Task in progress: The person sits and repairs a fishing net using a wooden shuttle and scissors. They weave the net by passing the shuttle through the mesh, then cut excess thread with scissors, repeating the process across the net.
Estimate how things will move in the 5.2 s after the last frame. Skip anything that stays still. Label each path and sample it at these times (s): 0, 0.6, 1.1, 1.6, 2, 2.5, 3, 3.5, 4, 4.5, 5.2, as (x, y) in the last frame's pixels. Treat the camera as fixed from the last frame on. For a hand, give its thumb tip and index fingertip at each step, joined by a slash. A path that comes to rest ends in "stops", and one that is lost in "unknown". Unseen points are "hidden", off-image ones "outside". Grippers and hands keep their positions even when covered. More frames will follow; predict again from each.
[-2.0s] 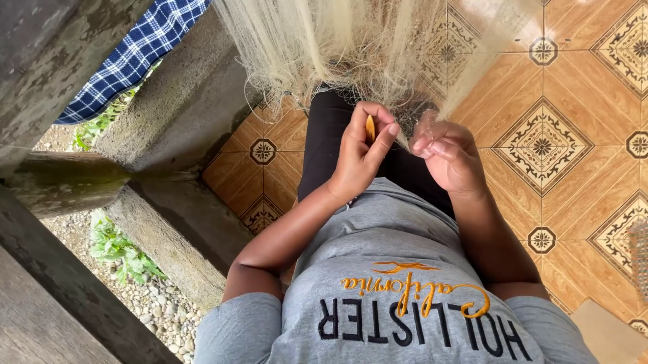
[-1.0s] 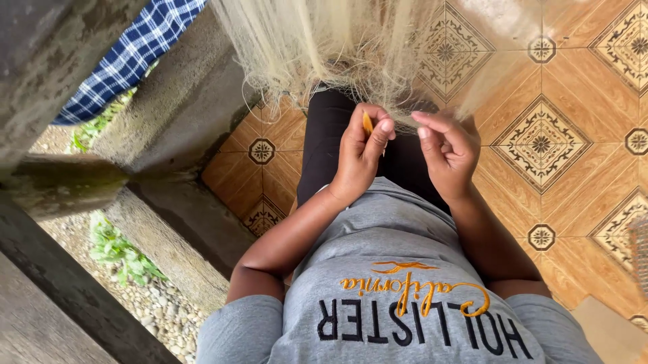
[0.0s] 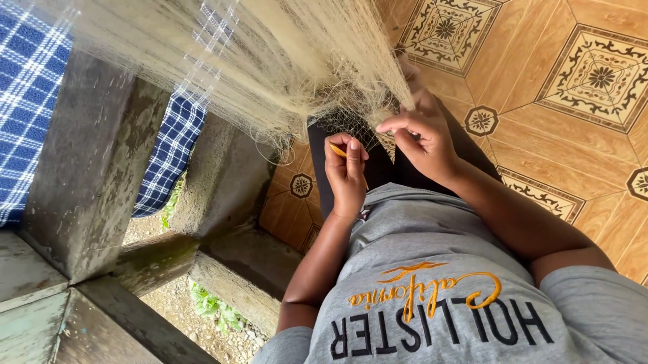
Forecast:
wooden netting shuttle: (349, 160) (351, 166) (349, 164) (347, 162) (341, 170) (351, 162) (340, 165) (349, 199) (345, 200) (345, 189) (386, 206)
pale nylon fishing net: (283, 56) (280, 55) (293, 68) (287, 72) (287, 66) (288, 69) (295, 71) (300, 72) (302, 77) (304, 78) (300, 80)
left hand: (350, 139)/(353, 143) (349, 144)/(352, 147) (347, 142)/(351, 145) (348, 139)/(351, 140) (341, 148)/(339, 138) (391, 155)/(370, 137) (374, 154)/(345, 135) (373, 188)/(379, 192) (357, 182)/(373, 194) (358, 168)/(370, 162) (408, 187)/(419, 178)
right hand: (391, 123)/(378, 129) (382, 134)/(374, 126) (388, 132)/(381, 125) (392, 138)/(382, 140) (394, 133)/(384, 131) (396, 142)/(373, 135) (401, 131)/(379, 123) (403, 128)/(383, 119) (393, 131)/(384, 122) (390, 136)/(388, 129) (396, 129)/(387, 125)

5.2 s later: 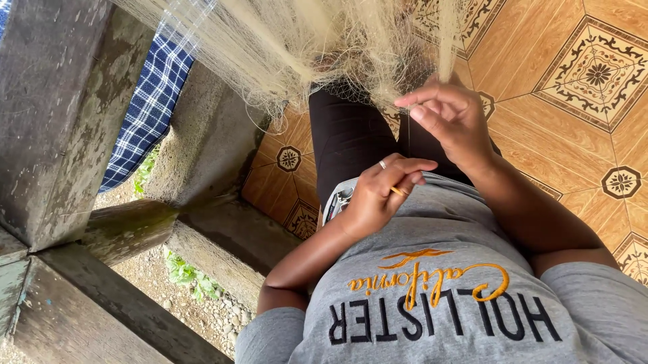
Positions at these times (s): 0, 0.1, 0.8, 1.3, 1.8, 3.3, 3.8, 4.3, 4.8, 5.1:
wooden netting shuttle: (395, 190) (400, 190) (341, 150) (368, 139) (372, 136) (450, 201) (360, 197) (343, 156) (341, 157) (346, 166)
pale nylon fishing net: (314, 47) (316, 46) (320, 36) (312, 36) (308, 32) (312, 44) (319, 46) (321, 48) (317, 49) (316, 51)
left hand: (420, 171)/(433, 163) (425, 171)/(438, 164) (343, 156)/(340, 119) (387, 129)/(386, 121) (394, 125)/(395, 118) (469, 246)/(469, 255) (355, 197)/(368, 186) (374, 144)/(387, 135) (373, 157)/(381, 133) (379, 171)/(387, 160)
right hand: (412, 110)/(402, 104) (411, 113)/(406, 104) (413, 106)/(416, 102) (409, 119)/(410, 113) (406, 124)/(408, 116) (406, 118)/(404, 114) (414, 127)/(413, 126) (406, 126)/(406, 122) (398, 130)/(401, 130) (397, 127)/(400, 125)

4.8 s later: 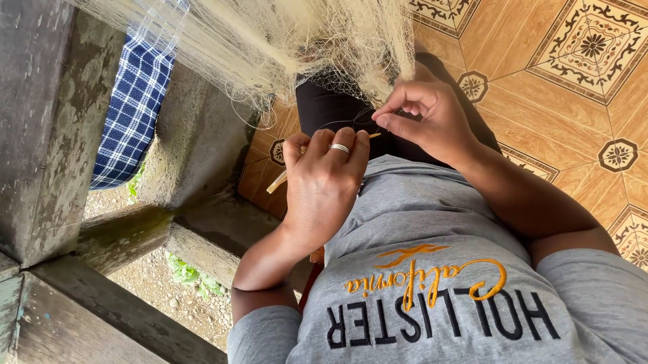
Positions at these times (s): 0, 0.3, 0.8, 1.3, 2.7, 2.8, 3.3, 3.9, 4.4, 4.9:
wooden netting shuttle: (322, 156) (328, 165) (335, 178) (383, 188) (377, 196) (380, 197) (387, 191) (327, 170) (314, 159) (312, 160)
pale nylon fishing net: (289, 42) (288, 45) (296, 49) (295, 46) (294, 51) (290, 53) (291, 55) (295, 56) (289, 64) (292, 61)
left hand: (355, 153)/(361, 128) (362, 168)/(370, 156) (368, 186)/(386, 170) (423, 214)/(428, 219) (416, 209)/(408, 203) (418, 214)/(410, 207) (425, 210)/(419, 201) (346, 163)/(348, 147) (330, 143)/(341, 130) (329, 146)/(329, 147)
right hand: (380, 124)/(383, 123) (380, 120)/(382, 118) (385, 112)/(387, 112) (392, 84)/(376, 84) (389, 91)/(371, 89) (387, 92)/(368, 90) (382, 107)/(375, 105) (380, 110)/(377, 106) (366, 120)/(360, 116) (371, 120)/(365, 119)

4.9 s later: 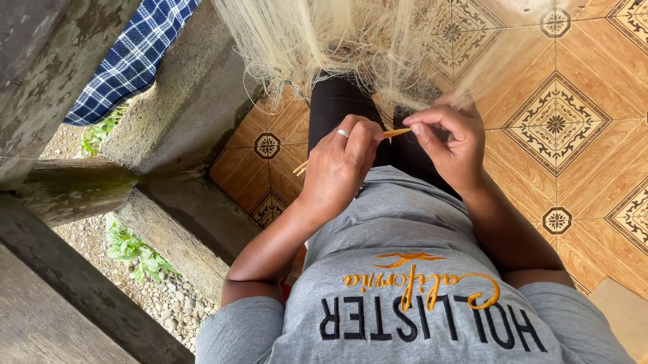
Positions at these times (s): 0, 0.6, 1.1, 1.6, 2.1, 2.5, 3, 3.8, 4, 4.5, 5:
wooden netting shuttle: (352, 145) (371, 152) (373, 136) (405, 225) (361, 184) (358, 170) (340, 154) (349, 164) stops
left hand: (373, 136)/(376, 137) (392, 146)/(394, 144) (425, 161)/(435, 158) (410, 246)/(428, 230) (393, 185)/(386, 184) (384, 165)/(387, 167) (385, 140)/(386, 125) (388, 155)/(393, 150) (385, 155)/(393, 152) (387, 152)/(395, 152) (392, 153)/(395, 152)
right hand: (412, 124)/(405, 123) (409, 123)/(403, 122) (400, 135)/(399, 125) (437, 108)/(420, 91) (457, 107)/(421, 91) (439, 117)/(413, 105) (424, 120)/(412, 112) (412, 133)/(402, 125) (408, 132)/(399, 126) (407, 132)/(396, 127) (404, 145)/(404, 133)

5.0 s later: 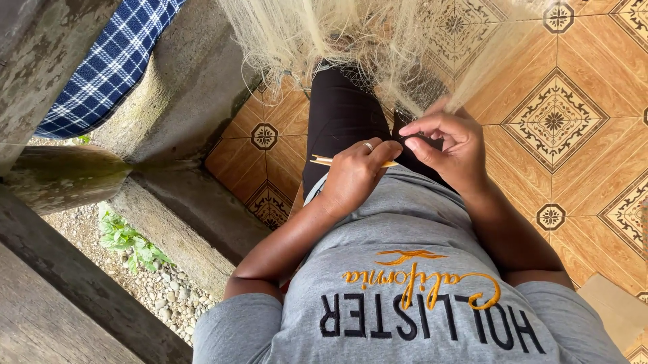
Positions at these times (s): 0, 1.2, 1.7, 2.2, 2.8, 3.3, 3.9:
wooden netting shuttle: (353, 162) (345, 151) (347, 145) (348, 149) (351, 144) (351, 138) (359, 149)
left hand: (393, 152)/(397, 151) (393, 140)/(401, 131) (394, 134)/(397, 127) (399, 137)/(401, 133) (396, 131)/(393, 129) (390, 125)/(392, 126) (398, 140)/(400, 136)

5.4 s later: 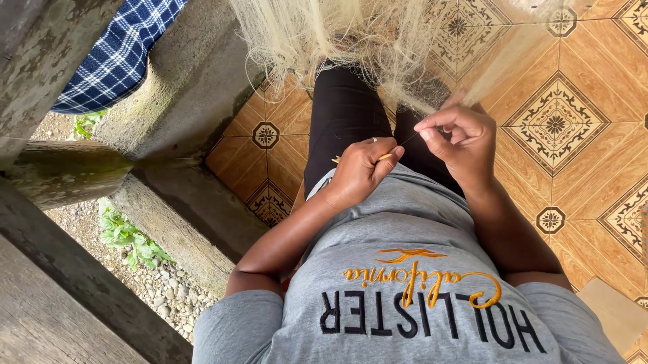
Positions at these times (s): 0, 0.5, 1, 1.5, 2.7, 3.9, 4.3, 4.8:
wooden netting shuttle: (362, 159) (365, 162) (353, 158) (352, 166) (334, 116) (346, 128) stops
small metal scissors: hidden hidden hidden hidden (351, 180) (351, 180) (357, 181) (336, 193)
left hand: (402, 150)/(391, 166) (405, 161)/(389, 174) (391, 150)/(381, 161) (394, 162)/(382, 167) (324, 115)/(327, 112) (342, 180)/(343, 167) (338, 179)/(341, 180) (315, 202)/(340, 182)
right hand: (420, 133)/(422, 128) (423, 122)/(423, 122) (433, 117)/(444, 126) (434, 126)/(420, 127) (426, 119)/(418, 116) (425, 119)/(418, 115) (425, 119)/(416, 119) (430, 119)/(422, 122)

